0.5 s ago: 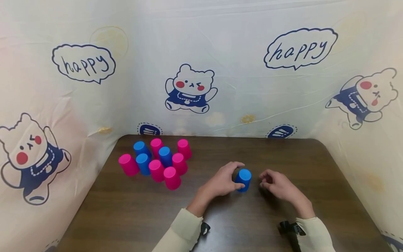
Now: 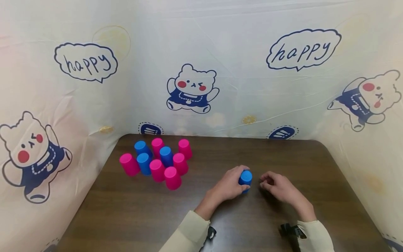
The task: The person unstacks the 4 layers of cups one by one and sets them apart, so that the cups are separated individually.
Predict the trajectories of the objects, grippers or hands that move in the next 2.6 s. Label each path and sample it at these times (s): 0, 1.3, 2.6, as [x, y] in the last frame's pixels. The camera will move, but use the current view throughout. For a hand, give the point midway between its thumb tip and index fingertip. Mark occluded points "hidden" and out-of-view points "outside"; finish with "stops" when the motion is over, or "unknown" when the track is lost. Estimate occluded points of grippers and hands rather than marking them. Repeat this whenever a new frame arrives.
blue plastic cup: [245, 180] [200, 197] [151, 192]
left hand: [244, 178] [198, 196] [147, 190]
right hand: [255, 183] [242, 183] [243, 183]

